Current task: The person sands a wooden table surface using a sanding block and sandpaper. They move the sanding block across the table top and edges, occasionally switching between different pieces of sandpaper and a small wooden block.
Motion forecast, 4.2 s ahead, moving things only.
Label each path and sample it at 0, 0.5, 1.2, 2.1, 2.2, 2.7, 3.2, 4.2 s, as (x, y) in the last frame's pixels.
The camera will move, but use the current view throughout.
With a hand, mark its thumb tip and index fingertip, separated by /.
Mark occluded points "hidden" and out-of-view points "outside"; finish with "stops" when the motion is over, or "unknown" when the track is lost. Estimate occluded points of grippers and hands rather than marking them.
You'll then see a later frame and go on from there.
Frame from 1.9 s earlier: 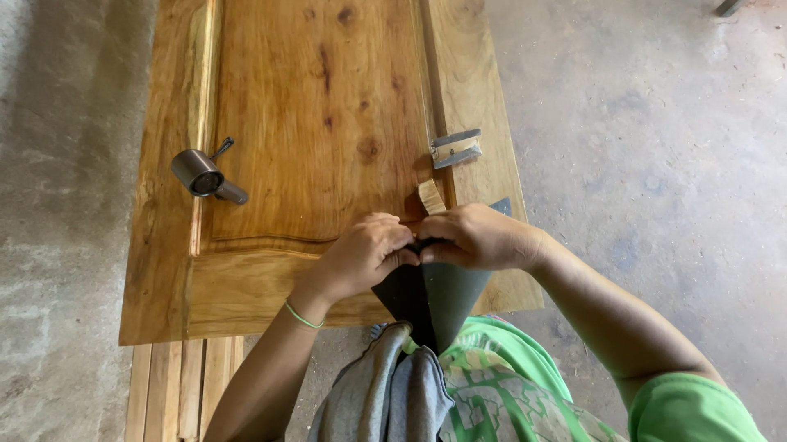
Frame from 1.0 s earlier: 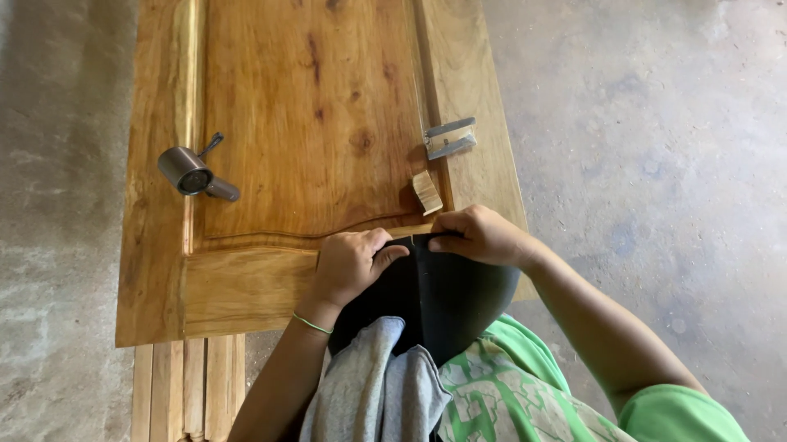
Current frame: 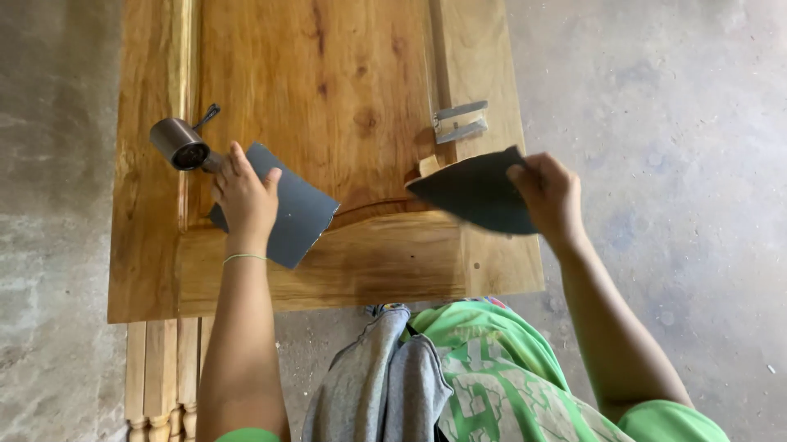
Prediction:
dark sandpaper piece: (477, 193) (419, 247) (384, 252) (380, 238) (380, 238) (385, 243) (389, 249) (420, 245)
small wooden block: (428, 166) (428, 166) (428, 166) (428, 166) (428, 166) (429, 174) (391, 212) hidden
left hand: (280, 167)/(239, 143) (415, 262)/(386, 216) (366, 253)/(327, 223) (381, 247)/(366, 240) (382, 244)/(366, 240) (378, 247)/(367, 244) (378, 260)/(373, 249) (386, 263)/(350, 258)
right hand: (507, 173)/(513, 175) (422, 240)/(430, 232) (402, 259)/(399, 223) (395, 251)/(397, 232) (396, 250)/(399, 232) (419, 194)/(434, 177) (407, 233)/(403, 205) (427, 246)/(426, 219)

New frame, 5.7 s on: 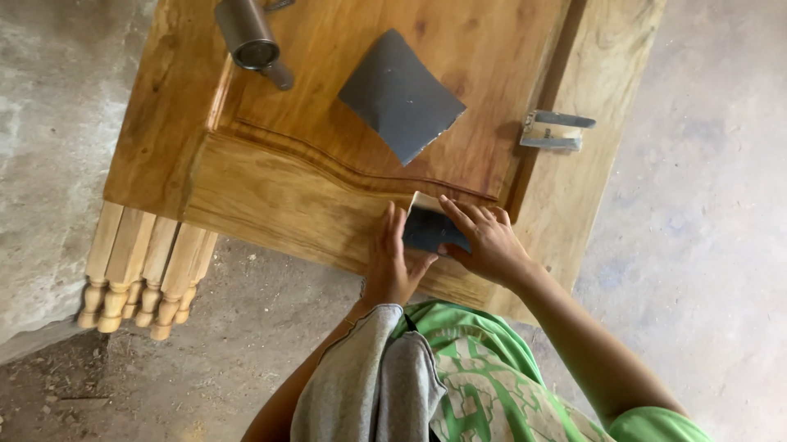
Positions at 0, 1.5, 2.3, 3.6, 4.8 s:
dark sandpaper piece: (430, 227) (437, 231) (423, 234) (427, 231) (457, 231)
left hand: (436, 253)/(409, 212) (417, 240)/(398, 221) (409, 252)/(403, 210) (404, 256)/(404, 209) (379, 253)/(403, 210)
right hand: (446, 251)/(442, 199) (458, 259)/(463, 224) (435, 232)/(445, 219) (432, 234)/(446, 239) (389, 232)/(406, 237)

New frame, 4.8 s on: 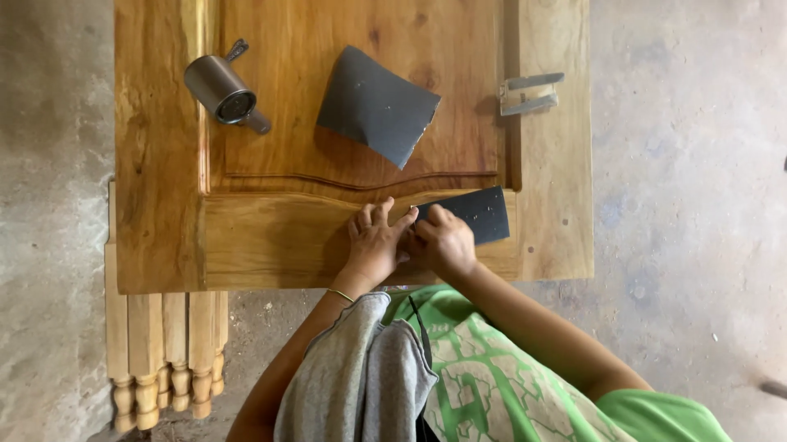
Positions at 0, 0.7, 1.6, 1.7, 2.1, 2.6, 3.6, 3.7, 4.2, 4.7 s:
dark sandpaper piece: (473, 216) (474, 224) (492, 246) (494, 250) (502, 251) (514, 224) (443, 239) (443, 230) (456, 219) (455, 217)
left hand: (405, 260)/(415, 213) (451, 256)/(452, 192) (500, 265)/(494, 219) (506, 262)/(506, 235) (490, 236)/(481, 218) (482, 224)/(469, 225) (439, 295)/(439, 259) (435, 276)/(437, 250) (436, 218)/(438, 188) (441, 205)/(426, 179)
right hand: (409, 238)/(427, 237) (507, 162)/(520, 150) (509, 252)/(501, 220) (506, 254)/(504, 222) (509, 229)/(509, 217) (561, 202)/(610, 136) (484, 286)/(470, 255) (484, 260)/(475, 235) (459, 213)/(471, 198) (459, 212)/(471, 195)

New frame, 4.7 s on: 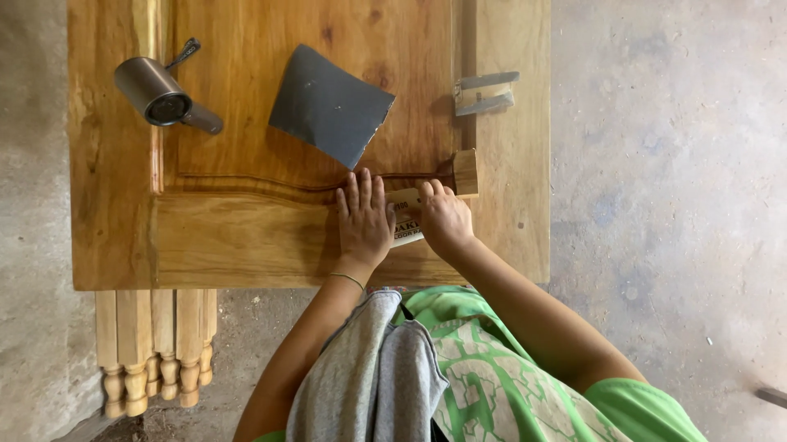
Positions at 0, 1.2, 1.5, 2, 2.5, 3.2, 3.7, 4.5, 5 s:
dark sandpaper piece: (407, 216) (384, 211) (389, 214) (400, 207) (436, 241) (455, 253) (456, 254) (473, 291) (461, 303)
left hand: (392, 204)/(378, 177) (381, 213)/(377, 194) (380, 213)/(379, 200) (409, 246)/(405, 246) (445, 279)/(426, 195) (450, 258)/(429, 240) (451, 263)/(425, 256) (440, 257)/(442, 222) (446, 253)/(439, 255)
right hand: (412, 210)/(424, 194) (376, 204)/(381, 177) (379, 207)/(384, 173) (465, 213)/(454, 208) (453, 239)/(452, 220) (470, 233)/(475, 224) (464, 233)/(489, 215) (452, 257)/(457, 244) (445, 255)/(441, 248)

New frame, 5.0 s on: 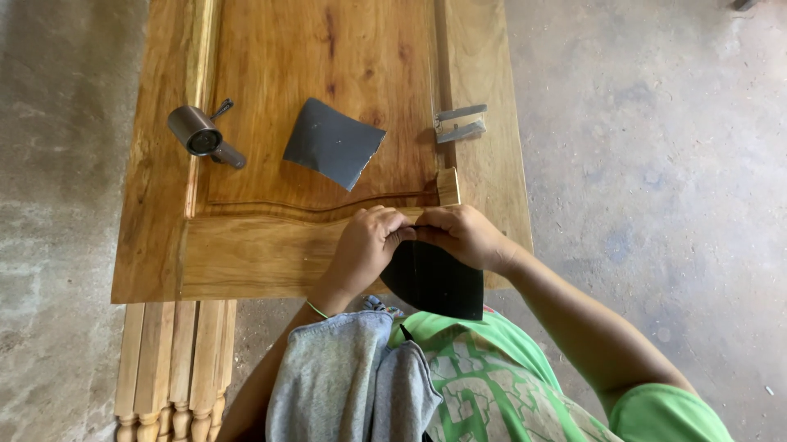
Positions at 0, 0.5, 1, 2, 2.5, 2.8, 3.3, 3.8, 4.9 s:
dark sandpaper piece: (437, 277) (438, 295) (446, 268) (431, 195) (419, 252) (417, 255) (409, 234) (408, 238) (506, 187)
small wooden block: (449, 187) (449, 187) (449, 187) (449, 187) (449, 187) (446, 190) (416, 247) (406, 224) (491, 173)
left hand: (418, 229)/(412, 232) (412, 238)/(392, 240) (420, 215)/(399, 222) (321, 159)/(288, 147) (406, 282)/(407, 276) (409, 290)/(410, 277) (413, 266)/(404, 262) (407, 245)/(385, 209) (471, 273)/(461, 247)
right hand: (421, 238)/(419, 233) (431, 241)/(437, 237) (437, 218)/(445, 223) (456, 194)/(460, 201) (436, 200)/(461, 169) (439, 198)/(442, 175) (421, 247)/(409, 242) (419, 253)/(409, 212) (496, 172)/(515, 173)

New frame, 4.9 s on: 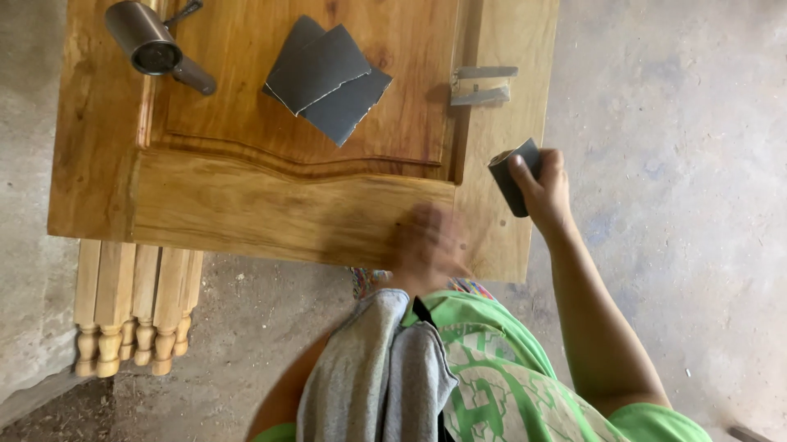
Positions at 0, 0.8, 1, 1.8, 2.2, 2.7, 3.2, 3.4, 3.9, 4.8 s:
dark sandpaper piece: (514, 178) (537, 156) (521, 169) (408, 242) (382, 249) (167, 245) (393, 244) (236, 237) (215, 245) (196, 234)
small wooden block: (500, 158) (526, 132) (510, 146) hidden hidden hidden hidden hidden hidden hidden
left hand: (456, 267)/(451, 238) (460, 230)/(449, 194) (476, 255)/(464, 228) (354, 237)/(345, 206) (170, 368)/(163, 370) (246, 322)/(245, 315) (173, 278)/(201, 248) (173, 289)/(213, 254) (160, 308)/(207, 250) (162, 302)/(167, 281)
right hand: (507, 159)/(527, 162) (544, 117)/(543, 134) (527, 129)/(525, 148) (397, 257)/(409, 225) (368, 266)/(377, 235) (165, 253)/(167, 225) (376, 259)/(389, 234) (227, 249)/(233, 223) (205, 257)/(214, 232) (186, 242)/(198, 221)

